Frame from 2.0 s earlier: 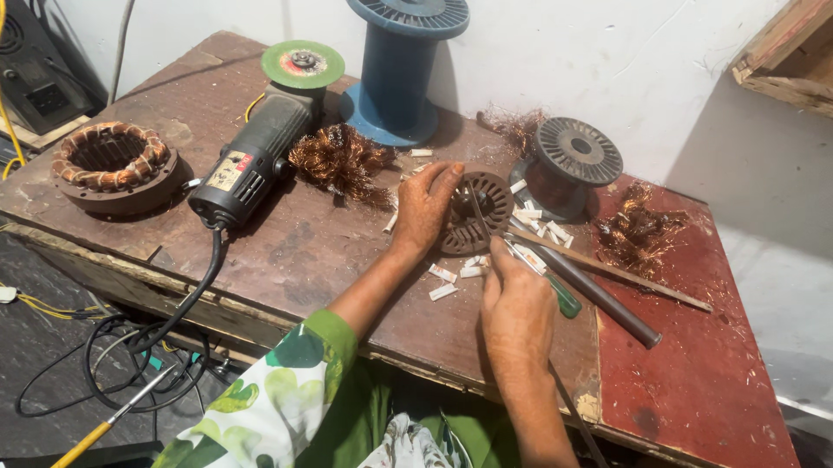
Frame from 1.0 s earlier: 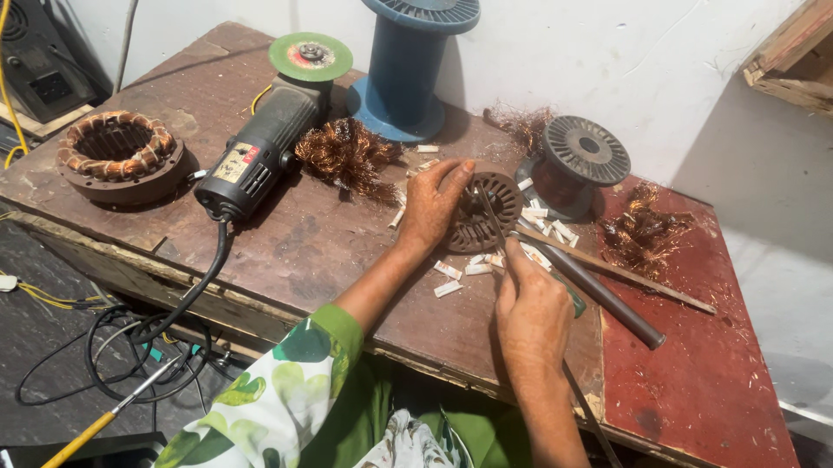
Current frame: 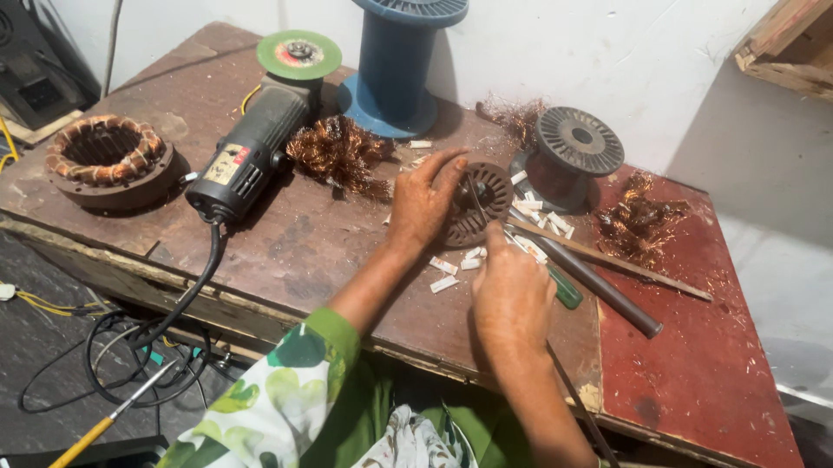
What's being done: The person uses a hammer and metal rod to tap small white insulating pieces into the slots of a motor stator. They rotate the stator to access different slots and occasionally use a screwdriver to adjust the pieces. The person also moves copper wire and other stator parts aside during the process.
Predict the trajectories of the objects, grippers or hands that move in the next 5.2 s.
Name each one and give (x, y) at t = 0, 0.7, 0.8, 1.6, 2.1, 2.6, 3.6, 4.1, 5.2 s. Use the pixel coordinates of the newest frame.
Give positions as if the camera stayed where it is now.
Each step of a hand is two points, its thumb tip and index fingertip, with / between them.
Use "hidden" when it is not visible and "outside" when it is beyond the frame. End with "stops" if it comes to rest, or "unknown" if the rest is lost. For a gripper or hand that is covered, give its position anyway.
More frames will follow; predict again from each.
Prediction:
bare slotted stator core: (474, 204) (482, 215) (483, 211) (478, 204) (478, 206) (493, 216) (463, 192) (452, 213) (387, 239)
dark hacksaw blade: (538, 322) (544, 348) (545, 341) (513, 298) (515, 302) (553, 300) (619, 298) (615, 328) (615, 328)
left hand: (464, 163)/(466, 148) (478, 177)/(474, 166) (474, 174)/(472, 167) (459, 167)/(458, 172) (460, 168)/(457, 175) (478, 186)/(472, 180) (423, 143)/(440, 163) (462, 204)/(442, 189) (391, 282)/(391, 239)
right hand: (493, 255)/(494, 223) (492, 282)/(491, 270) (514, 285)/(516, 267) (498, 255)/(499, 231) (501, 251)/(503, 227) (470, 253)/(469, 246) (595, 252)/(602, 243) (502, 223)/(514, 200) (488, 230)/(493, 214)

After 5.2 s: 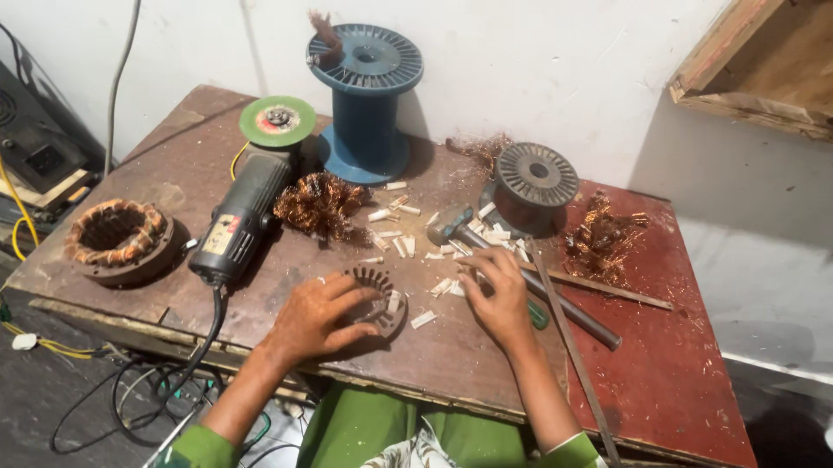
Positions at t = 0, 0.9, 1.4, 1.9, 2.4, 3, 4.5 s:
bare slotted stator core: (367, 303) (379, 301) (379, 297) (381, 294) (382, 295) (373, 292) (373, 292)
dark hacksaw blade: (571, 348) (571, 348) (571, 348) (571, 348) (571, 348) (571, 348) (403, 161)
rusty hacksaw blade: (592, 285) (592, 285) (592, 285) (592, 285) (624, 249) (703, 328) (416, 162)
ragged copper wire bundle: (603, 238) (613, 221) (615, 208) (620, 189) (622, 199) stops
left hand: (376, 334)/(374, 297) (385, 316)/(382, 280) (384, 314)/(381, 280) (385, 313)/(381, 279) (378, 311)/(379, 277) (451, 301)/(445, 269) (392, 233)/(392, 211)
right hand: (458, 276)/(461, 261) (578, 271)/(575, 221) (596, 252)/(583, 214) (599, 219)/(602, 184) (613, 252)/(603, 239) (649, 289)/(657, 280) (513, 292)/(528, 243)

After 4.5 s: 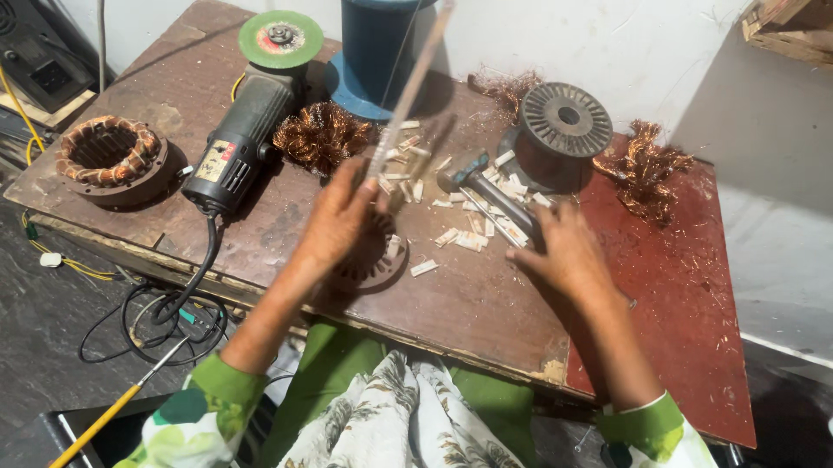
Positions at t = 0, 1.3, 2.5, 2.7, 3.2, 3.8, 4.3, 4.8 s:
dark hacksaw blade: (402, 97) (356, 110) (354, 95) (356, 123) (247, 82) (255, 81) (340, 90) (359, 89)
rusty hacksaw blade: (410, 94) (374, 97) (367, 81) (375, 113) (269, 57) (272, 54) (369, 76) (388, 76)
metal-handled hammer: (531, 227) (552, 142) (563, 209) (548, 206) (524, 205) stops
green-handled screwdriver: (515, 241) (571, 188) (550, 199) (536, 195) (539, 212) (541, 231) stops
thick copper wire bundle: (321, 138) (321, 138) (321, 138) (321, 138) (319, 129) (437, 45) (633, 157) (646, 160)
left hand: (379, 175)/(383, 151) (346, 174)/(341, 153) (343, 169)/(336, 151) (333, 194)/(326, 177) (267, 182)/(269, 167) (298, 182)/(298, 170) (348, 187)/(340, 170) (358, 187)/(352, 169)
right hand: (509, 253)/(532, 202) (563, 168)/(556, 141) (549, 216)/(550, 182) (541, 218)/(535, 188) (321, 176)/(306, 97) (440, 103)/outside (599, 191)/(617, 116) (586, 104)/(600, 103)

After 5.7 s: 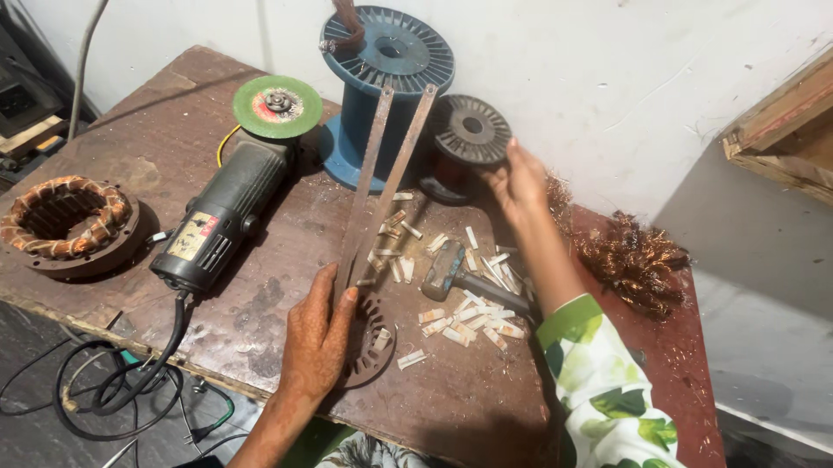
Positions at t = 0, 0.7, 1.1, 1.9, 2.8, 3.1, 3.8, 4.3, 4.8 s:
dark hacksaw blade: (363, 192) (362, 192) (367, 190) (366, 193) (372, 192) (372, 189) (361, 193) (376, 232) (375, 220)
rusty hacksaw blade: (396, 179) (393, 184) (394, 187) (393, 189) (402, 183) (401, 184) (390, 193) (401, 231) (399, 219)
metal-handled hammer: (521, 307) (521, 307) (521, 307) (521, 307) (521, 307) (521, 307) (528, 333) (599, 332) (610, 366)
small black wire spool: (462, 148) (463, 163) (463, 163) (463, 163) (463, 155) (451, 157) (459, 165) stops
fine copper wire tangle: (556, 198) (563, 193) (570, 204) (574, 208) (552, 214) stops
left hand: (351, 292)/(347, 272) (353, 286)/(348, 264) (352, 290)/(354, 269) (352, 293)/(348, 267) (349, 293)/(343, 267) (347, 295)/(345, 268) (341, 301)/(330, 270) (353, 312)/(346, 281) (352, 306)/(347, 274)
right hand: (516, 138)/(498, 139) (526, 212)/(525, 200) (488, 163)/(493, 168) (597, 223)/(593, 211) (499, 143)/(500, 145) (424, 162)/(435, 135) (451, 299)/(466, 267) (527, 264)/(535, 243) (544, 280)/(557, 272)

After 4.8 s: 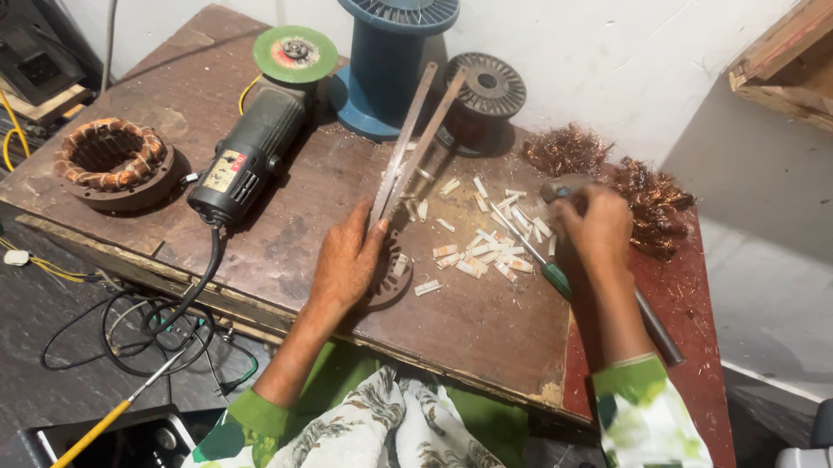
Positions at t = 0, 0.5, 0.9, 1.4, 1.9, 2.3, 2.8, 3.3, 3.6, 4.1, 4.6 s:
dark hacksaw blade: (402, 144) (403, 153) (400, 153) (400, 153) (400, 151) (396, 151) (384, 145) (382, 143) (382, 142) (374, 136) (369, 135)
rusty hacksaw blade: (424, 143) (425, 152) (422, 153) (424, 152) (425, 150) (418, 149) (410, 138) (409, 135) (408, 135) (401, 127) (393, 128)
green-handled screwdriver: (543, 264) (611, 276) (591, 295) stops
pile of white insulating pieces: (485, 241) (485, 241) (485, 241) (485, 241) (485, 241) (479, 237) (470, 224) (470, 224) (457, 215) (424, 186) (424, 174)
left hand: (384, 222)/(377, 197) (385, 224)/(378, 202) (382, 226)/(375, 204) (383, 227)/(374, 205) (382, 225)/(375, 203) (382, 220)/(373, 201) (376, 217)/(366, 198) (374, 217)/(367, 198) (375, 216)/(365, 196) (369, 215)/(366, 197) (367, 211)/(361, 191)
right hand: (559, 210)/(572, 203) (611, 287)/(610, 269) (533, 259)/(540, 253) (535, 250)/(537, 248) (674, 175)/(680, 173) (500, 230)/(530, 183) (525, 211)/(535, 198) (543, 218)/(552, 224) (441, 221)/(496, 180) (399, 255)/(405, 194) (407, 267)/(389, 193)

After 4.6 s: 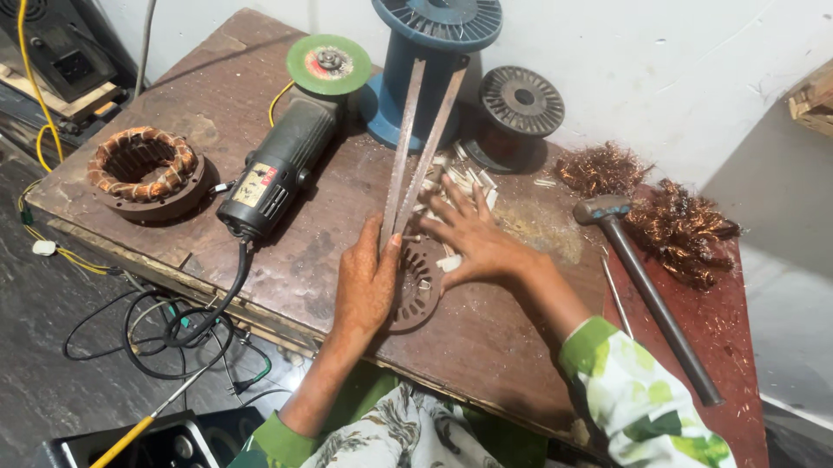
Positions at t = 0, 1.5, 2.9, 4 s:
dark hacksaw blade: (400, 153) (400, 141) (575, 214) (713, 338)
rusty hacksaw blade: (428, 151) (434, 143) (592, 208) (741, 281)
left hand: (398, 237)/(391, 214) (398, 236)/(393, 218) (503, 283)/(509, 261) (418, 348)/(412, 307)
right hand: (434, 294)/(417, 213) (460, 218)/(476, 183) (554, 233)/(540, 227) (724, 323)/(733, 311)

